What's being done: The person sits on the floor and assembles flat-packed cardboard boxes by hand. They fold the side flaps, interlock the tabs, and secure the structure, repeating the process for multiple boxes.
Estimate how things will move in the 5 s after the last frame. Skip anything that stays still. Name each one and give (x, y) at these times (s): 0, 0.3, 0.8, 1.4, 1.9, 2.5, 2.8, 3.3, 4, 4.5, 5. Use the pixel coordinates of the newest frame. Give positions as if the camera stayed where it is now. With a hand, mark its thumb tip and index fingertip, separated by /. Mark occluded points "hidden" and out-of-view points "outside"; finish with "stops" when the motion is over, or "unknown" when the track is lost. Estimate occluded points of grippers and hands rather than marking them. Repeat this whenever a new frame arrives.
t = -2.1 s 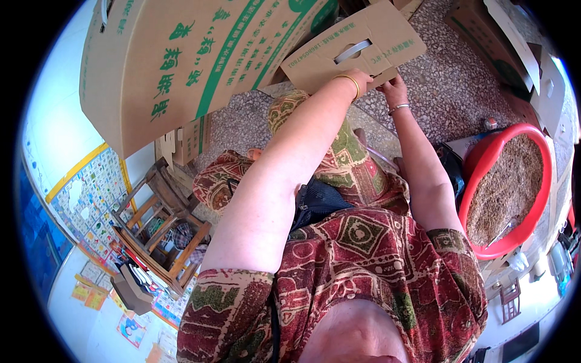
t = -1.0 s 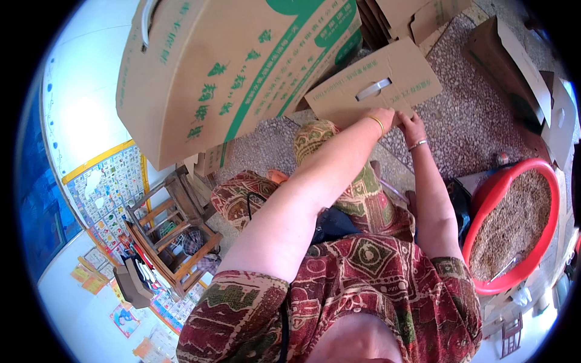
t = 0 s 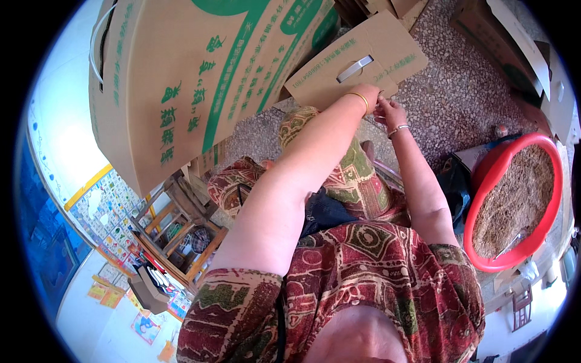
brown cardboard box with green print and white handle: (356, 65) (355, 68) (353, 64) (346, 67) (362, 51) (353, 57) (356, 59) (343, 69) (345, 68) (343, 89) (343, 89)
left hand: (375, 103)/(375, 100) (372, 103)/(375, 101) (373, 114)/(374, 105) (366, 88)/(367, 76) (331, 60)/(333, 50) (271, 85)/(275, 74) (276, 95)/(280, 85) (272, 92)/(276, 83) (257, 103)/(261, 93) (232, 135)/(233, 125) (230, 145)/(231, 135)
right hand: (379, 98)/(378, 105) (387, 92)/(382, 100) (388, 83)/(384, 88) (386, 76)/(386, 79) (378, 80)/(379, 80) (387, 57)/(389, 40) (391, 75)/(391, 49) (386, 70)/(380, 45) (364, 90)/(355, 67) (375, 89)/(363, 71) (370, 69)/(363, 59)

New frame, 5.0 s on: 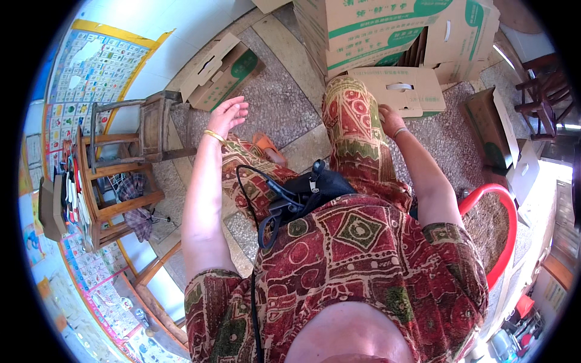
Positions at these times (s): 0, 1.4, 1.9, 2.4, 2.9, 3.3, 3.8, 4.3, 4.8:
brown cardboard box with green print and white handle: (271, 5) (271, 5) (271, 5) (271, 5) (271, 5) (271, 5) (271, 5) outside outside
left hand: (238, 104)/(242, 99) (232, 115)/(237, 109) (246, 106)/(250, 99) (250, 80)/(257, 72) (285, 76)/(294, 72) (277, 79)/(286, 75) (278, 82)/(287, 80) (280, 86)/(287, 82) (282, 80)/(288, 78)
right hand: (378, 120)/(377, 110) (383, 122)/(383, 109) (397, 108)/(398, 97) (358, 68)/(358, 65) (307, 55)/(309, 51) (309, 24)/(320, 16) (304, 6)/(317, 3) (309, 1)/outside outside

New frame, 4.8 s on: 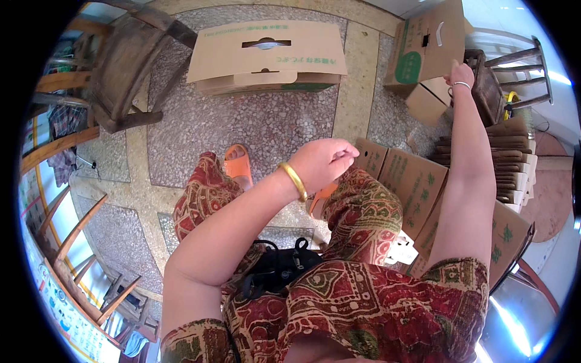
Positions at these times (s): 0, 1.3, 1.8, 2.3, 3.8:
brown cardboard box with green print and white handle: (428, 54) (280, 217) outside (273, 277) (261, 191)
left hand: (351, 162)/(353, 157) (285, 201)/(255, 131) (219, 232)/(226, 201) (219, 192)/(230, 178) (221, 195)/(215, 192)
right hand: (454, 61)/(453, 70) (538, 69)/(521, 53) (465, 175)/(433, 144) (322, 115)/(320, 118) (307, 140)/(300, 132)

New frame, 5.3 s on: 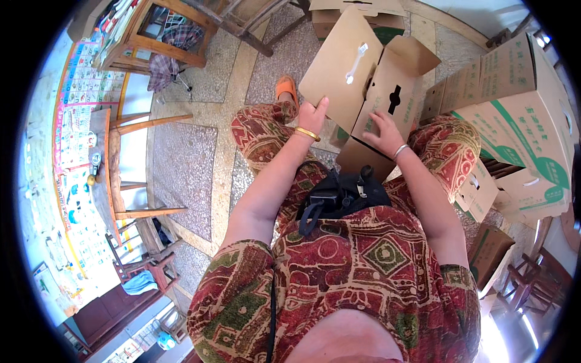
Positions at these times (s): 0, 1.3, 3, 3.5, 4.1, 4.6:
brown cardboard box with green print and white handle: (370, 95) (376, 81) (346, 103) (348, 110) (347, 115) (345, 120)
left hand: (327, 100)/(326, 95) (373, 119)/(385, 91) (346, 85)/(333, 85) (349, 97)/(337, 97) (350, 106)/(338, 104) (339, 108)/(338, 96)
right hand: (365, 133)/(372, 114) (425, 89)/(426, 84) (373, 95)/(379, 97) (372, 104)/(381, 110) (357, 122)/(363, 109) (360, 128)/(365, 127)

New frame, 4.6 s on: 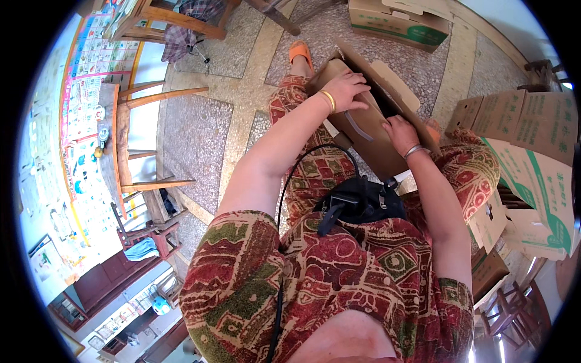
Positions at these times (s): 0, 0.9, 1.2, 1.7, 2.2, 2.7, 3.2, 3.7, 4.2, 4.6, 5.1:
brown cardboard box with green print and white handle: (370, 114) (381, 119) (379, 121) (377, 125) (375, 127) (376, 130) (372, 129) (381, 119) (380, 99) (379, 105) (377, 100)
left hand: (366, 102)/(367, 89) (375, 105)/(365, 98) (373, 104)/(366, 92) (373, 106)/(368, 89) (374, 106)/(368, 87) (376, 104)/(369, 85) (373, 105)/(370, 88) (367, 94)/(363, 82) (358, 77)/(352, 66) (355, 79)/(349, 69) (346, 82)/(348, 72)
right hand: (384, 124)/(388, 123) (403, 135)/(407, 139) (401, 141)/(406, 145) (400, 146)/(405, 143) (400, 157)/(408, 142) (398, 164)/(403, 148) (415, 144)/(420, 137) (431, 103)/(437, 104) (434, 74)/(437, 65) (451, 136)/(451, 149) (447, 124)/(451, 134)

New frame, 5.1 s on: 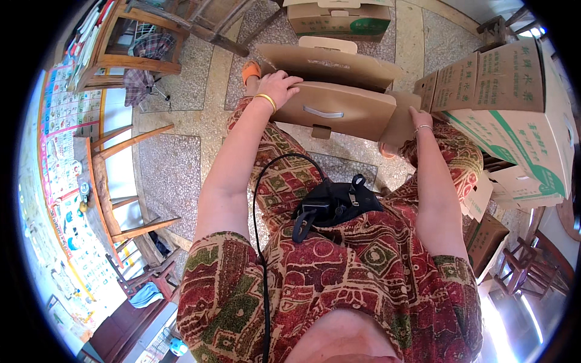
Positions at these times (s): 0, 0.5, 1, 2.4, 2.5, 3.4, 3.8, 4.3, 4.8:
brown cardboard box with green print and white handle: (332, 100) (329, 89) (330, 103) (339, 93) (339, 91) (333, 108) (334, 110) (327, 105) (328, 114)
left hand: (297, 90)/(297, 80) (294, 103)/(294, 95) (289, 121)/(293, 113) (315, 117)/(317, 110) (315, 112)/(315, 107) (309, 94)/(304, 93) (310, 95)/(303, 92) (307, 108)/(300, 89) (326, 121)/(321, 101)
right hand: (409, 105)/(415, 114) (380, 89)/(387, 94) (373, 99)/(379, 102) (328, 101)/(326, 90) (325, 92)/(326, 85) (367, 69)/(367, 66) (367, 75)/(366, 72) (365, 70)/(367, 69) (367, 108)/(361, 99)

